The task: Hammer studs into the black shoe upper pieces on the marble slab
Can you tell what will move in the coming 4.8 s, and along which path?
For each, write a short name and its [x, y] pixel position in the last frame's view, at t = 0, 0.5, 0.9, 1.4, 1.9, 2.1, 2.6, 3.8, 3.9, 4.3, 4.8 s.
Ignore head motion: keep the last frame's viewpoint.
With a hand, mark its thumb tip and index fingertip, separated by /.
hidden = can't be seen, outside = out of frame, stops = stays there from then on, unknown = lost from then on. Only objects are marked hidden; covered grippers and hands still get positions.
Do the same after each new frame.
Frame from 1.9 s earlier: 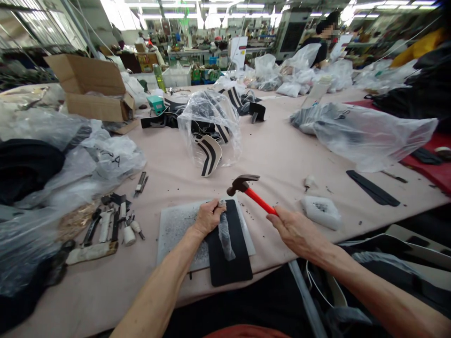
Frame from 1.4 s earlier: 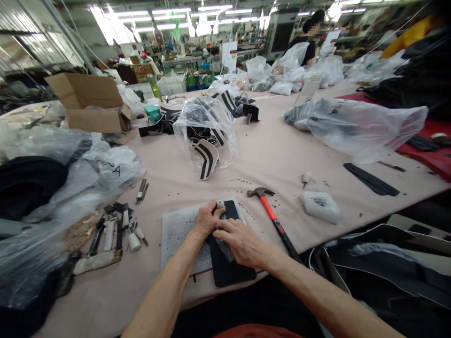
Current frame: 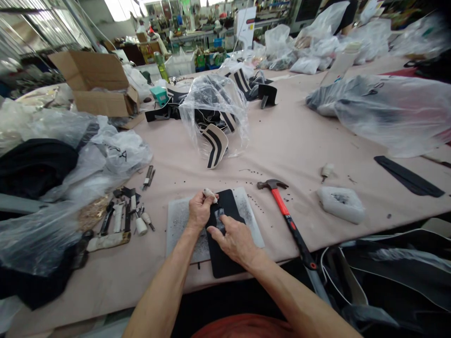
red-handled claw hammer: [288, 216] [288, 216] [288, 216] [287, 217] [252, 198] [277, 164] [278, 207] [284, 215] stops
white-wrapped metal punch: [210, 195] [212, 195] [214, 197] [216, 198] [216, 200] [217, 198] [216, 200] [180, 221] [177, 223] [179, 203] [183, 202]
left hand: [213, 195]/[214, 195] [215, 194]/[216, 196] [218, 198]/[218, 199] [218, 201]/[221, 200] stops
right hand: [213, 228]/[219, 224] [215, 226]/[220, 221] [228, 221]/[227, 212] [279, 216]/[282, 220] [254, 201]/[262, 208] [262, 192]/[263, 201] [279, 210]/[282, 217] unknown

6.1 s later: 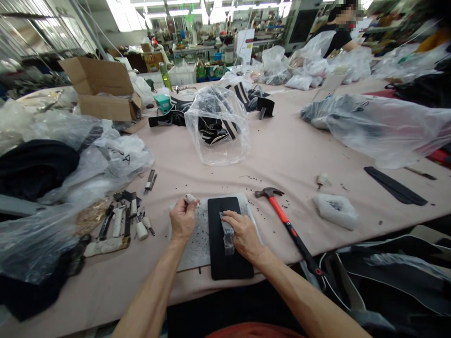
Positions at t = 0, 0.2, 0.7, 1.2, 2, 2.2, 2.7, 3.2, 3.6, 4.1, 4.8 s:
red-handled claw hammer: [287, 223] [287, 223] [287, 223] [287, 223] [259, 205] [317, 142] [271, 207] [281, 216] stops
white-wrapped metal punch: [190, 199] [214, 194] [219, 197] [222, 199] [223, 204] [224, 199] [223, 202] [220, 199] [177, 188] [216, 194] [224, 197]
black shoe upper piece: [228, 238] [230, 238] [231, 237] [229, 239] [229, 239] [229, 239] [229, 239] [230, 239] [235, 214] [233, 237] [235, 237]
left hand: [197, 200]/[196, 201] [218, 194]/[215, 192] [223, 197]/[223, 198] [225, 202]/[227, 202] [224, 204]/[225, 206] [225, 204]/[227, 205] [224, 205]/[227, 206] [222, 198]/[222, 200] [184, 185]/[185, 189] [221, 196]/[221, 197] [226, 198]/[228, 198]
right hand: [236, 227]/[221, 219] [237, 225]/[222, 219] [233, 221]/[223, 217] [261, 216]/[254, 206] [262, 204]/[271, 211] [281, 179]/[280, 190] [272, 208]/[274, 217] [228, 234]/[221, 235] [240, 212]/[242, 208] [228, 221]/[229, 213] [228, 221]/[227, 216]

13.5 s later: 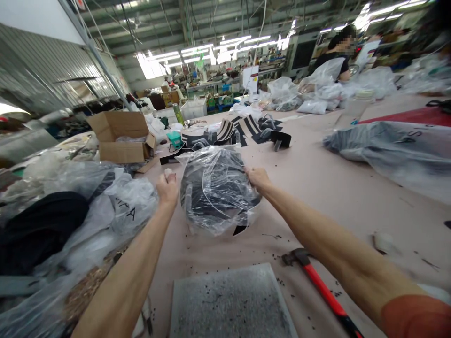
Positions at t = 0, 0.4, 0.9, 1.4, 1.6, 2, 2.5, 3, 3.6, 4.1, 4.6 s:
white-wrapped metal punch: [168, 174] [197, 171] [177, 193] [195, 201] [192, 224] [222, 288] [218, 292] [237, 278] [242, 276] [243, 277] [245, 278]
black shoe upper piece: hidden [237, 214] [237, 214] [261, 250] [264, 291] [264, 330] outside outside outside outside outside
clear plastic bag of shoe uppers: [216, 190] [211, 181] [212, 185] [209, 180] [209, 185] stops
left hand: [174, 172]/[177, 171] [199, 176]/[200, 180] [188, 194]/[192, 192] [199, 201]/[199, 207] [197, 227]/[199, 225] [228, 291]/[228, 283] [226, 295]/[224, 287] [248, 283]/[239, 271] [247, 281]/[246, 277] [247, 280]/[245, 277] [250, 285]/[250, 282]
right hand: [244, 166]/[243, 174] [235, 175]/[233, 174] [257, 200]/[260, 191] [267, 260]/[260, 249] [273, 308]/[265, 288] outside/[287, 320] [266, 321]/[250, 313] [268, 323]/[250, 315] [264, 312]/[253, 308] [264, 310]/[253, 308] [286, 317]/[273, 301]

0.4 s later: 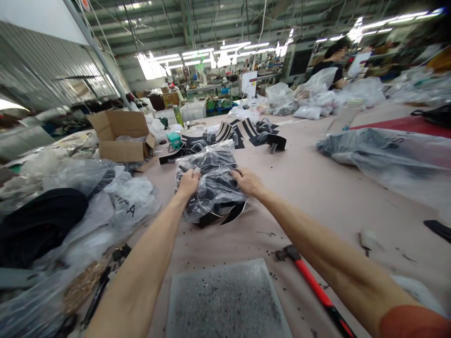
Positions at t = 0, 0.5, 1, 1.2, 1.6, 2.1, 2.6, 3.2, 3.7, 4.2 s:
white-wrapped metal punch: [197, 172] [179, 191] [194, 200] [192, 220] [219, 281] [215, 286] [233, 273] [239, 272] [239, 272] [242, 274]
black shoe upper piece: [234, 213] [234, 213] [257, 246] [259, 285] [259, 323] outside stops
left hand: [199, 177]/[200, 181] [189, 192]/[192, 191] [199, 199]/[199, 205] [197, 222]/[199, 221] [225, 284]/[224, 278] [223, 287]/[221, 281] [243, 278]/[236, 267] [243, 276]/[242, 273] [243, 275]/[241, 273] [245, 280]/[246, 278]
right hand: [233, 176]/[231, 175] [253, 200]/[256, 191] [262, 255]/[256, 245] [267, 299]/[259, 281] outside/[280, 313] [261, 314]/[245, 307] [262, 315]/[246, 308] [259, 306]/[249, 302] [258, 304]/[249, 302] [279, 310]/[267, 295]

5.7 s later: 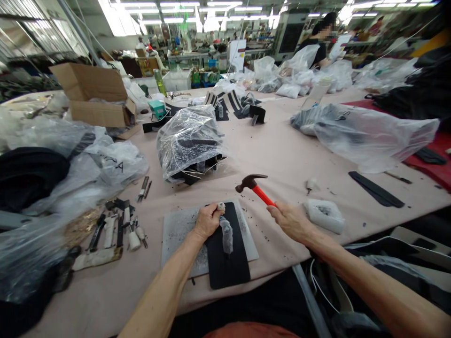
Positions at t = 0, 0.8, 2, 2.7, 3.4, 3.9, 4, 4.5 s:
red-handled claw hammer: [270, 203] [281, 222] [281, 222] [281, 222] [274, 224] [262, 195] [249, 208] [265, 204]
white-wrapped metal punch: [221, 207] [197, 196] [216, 202] [218, 203] stops
left hand: [222, 211]/[225, 210] [200, 192]/[199, 197] [219, 203]/[218, 203] [220, 206]/[221, 206] [221, 209]/[224, 208] stops
right hand: [269, 208]/[274, 218] [234, 224]/[226, 220] [226, 232]/[225, 232] [224, 234]/[223, 230] [276, 228]/[275, 226] [259, 204]/[262, 211] [252, 210]/[259, 216] [262, 212]/[268, 221]

